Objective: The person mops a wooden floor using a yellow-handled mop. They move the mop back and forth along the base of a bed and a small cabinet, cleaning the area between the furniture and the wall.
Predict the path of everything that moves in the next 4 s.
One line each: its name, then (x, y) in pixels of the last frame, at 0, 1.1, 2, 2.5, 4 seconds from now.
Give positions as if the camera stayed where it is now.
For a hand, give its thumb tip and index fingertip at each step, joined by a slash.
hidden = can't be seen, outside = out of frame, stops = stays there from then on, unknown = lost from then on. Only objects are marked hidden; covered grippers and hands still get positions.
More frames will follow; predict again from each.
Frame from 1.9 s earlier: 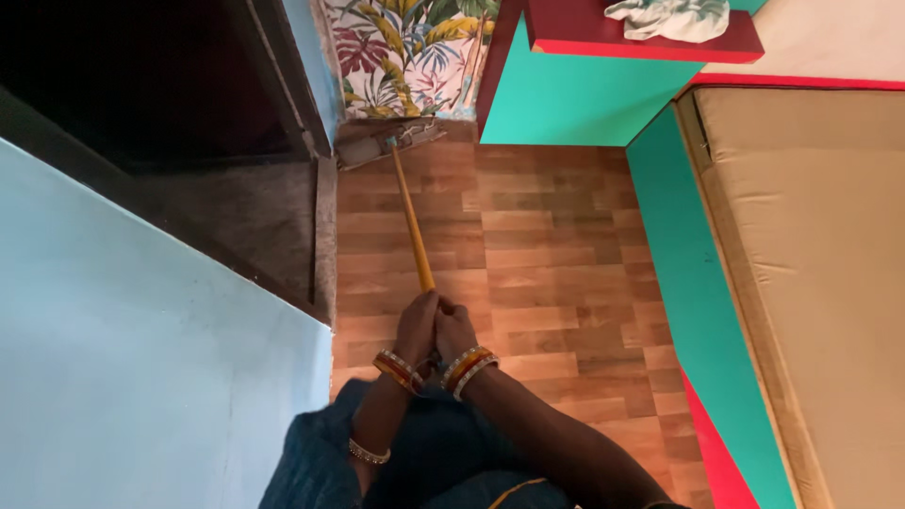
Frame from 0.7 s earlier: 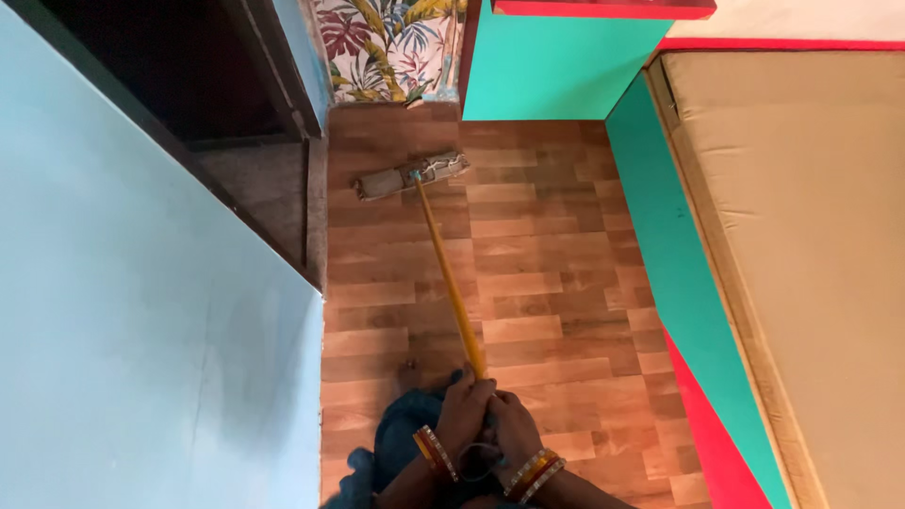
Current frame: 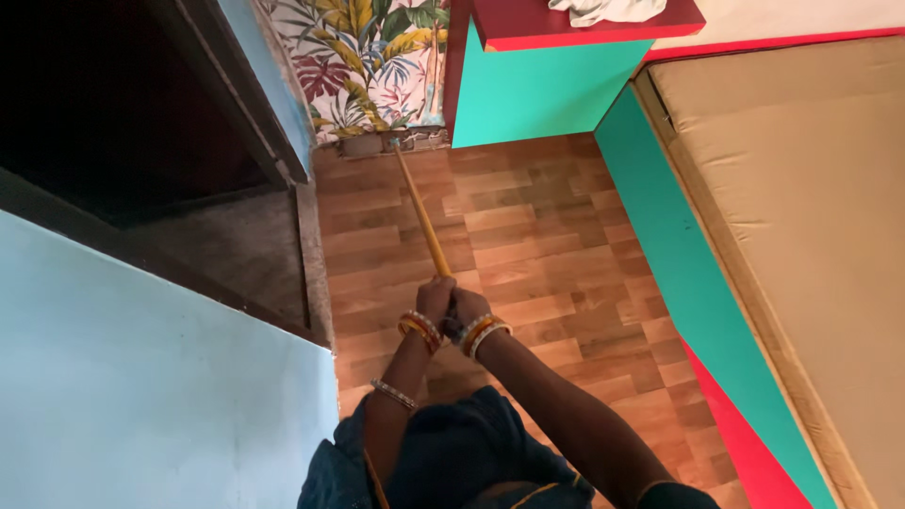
yellow-handled flat mop: (421, 212) (499, 336) (442, 208) (445, 252) (416, 233)
left hand: (450, 278)/(454, 283) (560, 460)/(555, 448) (473, 276)/(477, 276) (482, 336)/(484, 329) (448, 308)/(451, 310)
right hand: (455, 288)/(449, 300) (578, 484)/(571, 492) (479, 282)/(475, 277) (483, 341)/(482, 332) (451, 311)/(449, 311)

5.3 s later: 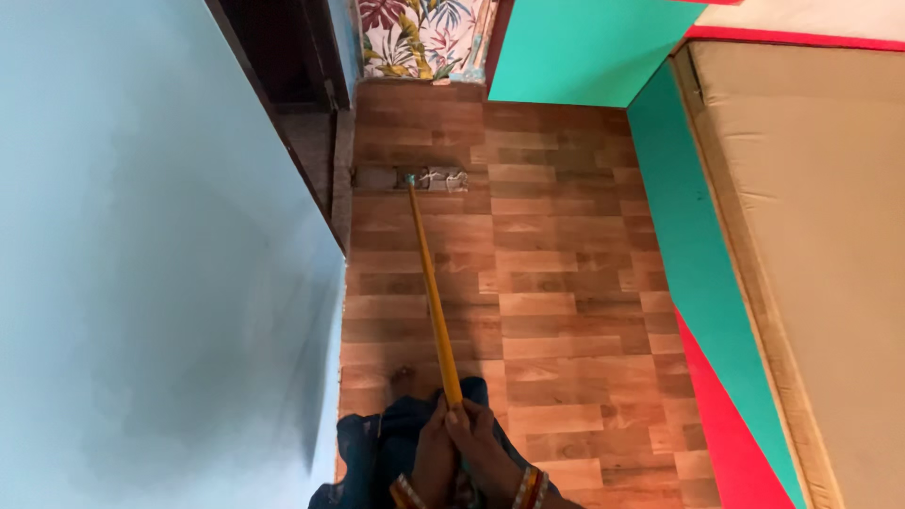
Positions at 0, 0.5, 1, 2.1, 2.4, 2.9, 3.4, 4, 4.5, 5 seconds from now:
yellow-handled flat mop: (430, 280) (396, 161) (408, 182) (429, 258) (409, 184) (408, 158) (433, 229) (458, 274) (443, 155) (448, 158)
left hand: (454, 406)/(465, 403) (403, 237)/(419, 244) (422, 272)/(427, 272) (437, 378)/(443, 383) (414, 276)/(415, 289) (422, 254)/(419, 259) (454, 352)/(449, 358) (478, 407)/(473, 401) (454, 239)/(450, 243) (476, 255)/(467, 252)
right hand: (454, 415)/(458, 403) (403, 232)/(411, 239) (428, 278)/(412, 285) (443, 383)/(426, 409) (416, 267)/(395, 293) (422, 257)/(403, 262) (463, 347)/(437, 359) (484, 405)/(461, 435) (454, 238)/(435, 240) (485, 252)/(463, 259)

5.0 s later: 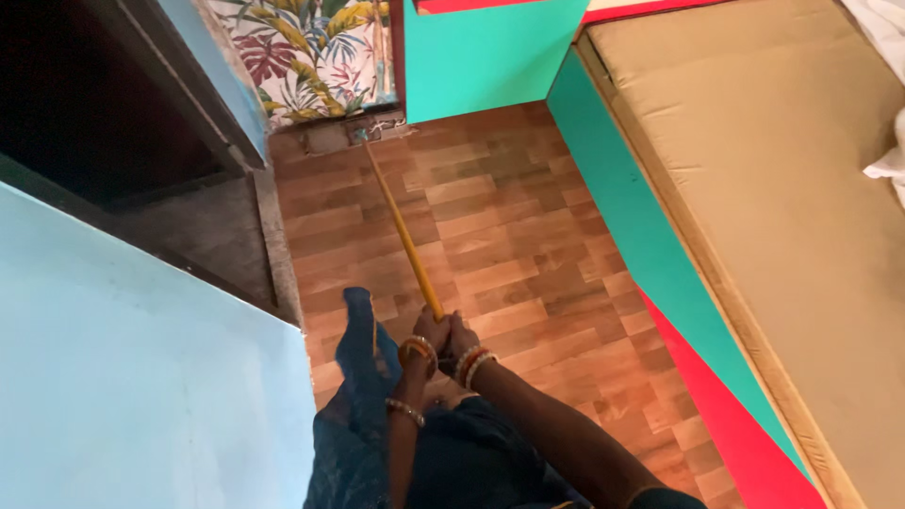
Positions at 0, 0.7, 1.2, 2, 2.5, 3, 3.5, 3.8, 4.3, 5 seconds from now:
yellow-handled flat mop: (397, 219) (505, 365) (473, 291) (450, 206) (535, 309) (575, 336) (506, 209) (495, 182) (550, 241) (628, 286)
left hand: (450, 313)/(440, 309) (577, 490)/(558, 482) (525, 400)/(513, 396) (499, 297)/(482, 295) (616, 417)/(590, 410) (661, 454)/(639, 446) (566, 284)/(553, 287) (547, 246)/(545, 249) (633, 337)/(588, 328) (741, 396)/(738, 411)
right hand: (459, 311)/(437, 323) (591, 497)/outside (536, 405)/(523, 433) (514, 290)/(490, 300) (628, 421)/(611, 441) (678, 462)/(658, 473) (574, 287)/(563, 293) (556, 243)/(553, 260) (643, 340)/(633, 354) (750, 404)/(735, 414)

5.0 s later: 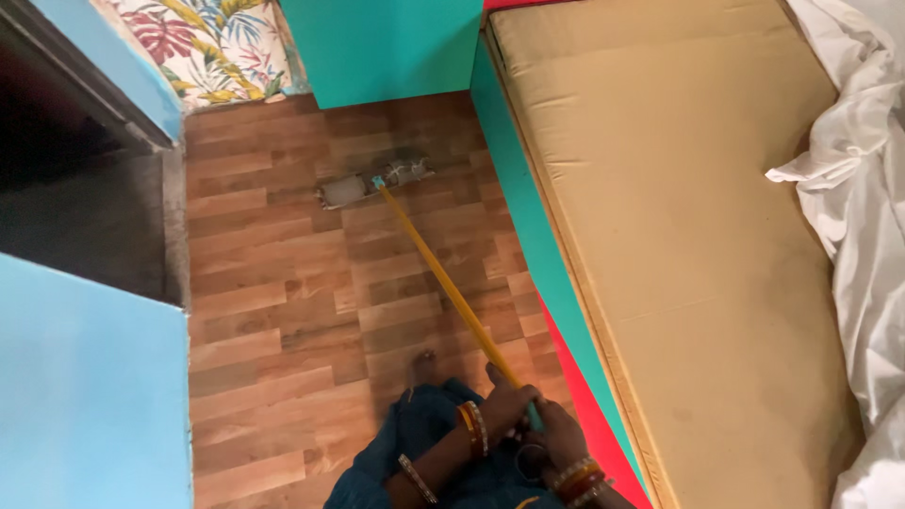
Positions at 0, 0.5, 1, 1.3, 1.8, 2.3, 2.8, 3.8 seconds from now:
yellow-handled flat mop: (438, 270) (407, 168) (404, 173) (433, 209) (505, 275) (474, 198) (457, 161) (536, 269)
left hand: (534, 391)/(532, 407) (472, 246)/(450, 235) (467, 273)/(441, 257) (512, 312)/(488, 302) (597, 400)/(535, 374) (535, 297)/(519, 288) (494, 266)/(481, 262) (595, 389)/(562, 364)
right hand: (544, 401)/(529, 410) (459, 267)/(460, 266) (472, 269)/(460, 283) (514, 314)/(502, 334) (606, 410)/(593, 421) (525, 309)/(521, 314) (494, 258)/(482, 272) (604, 390)/(591, 408)

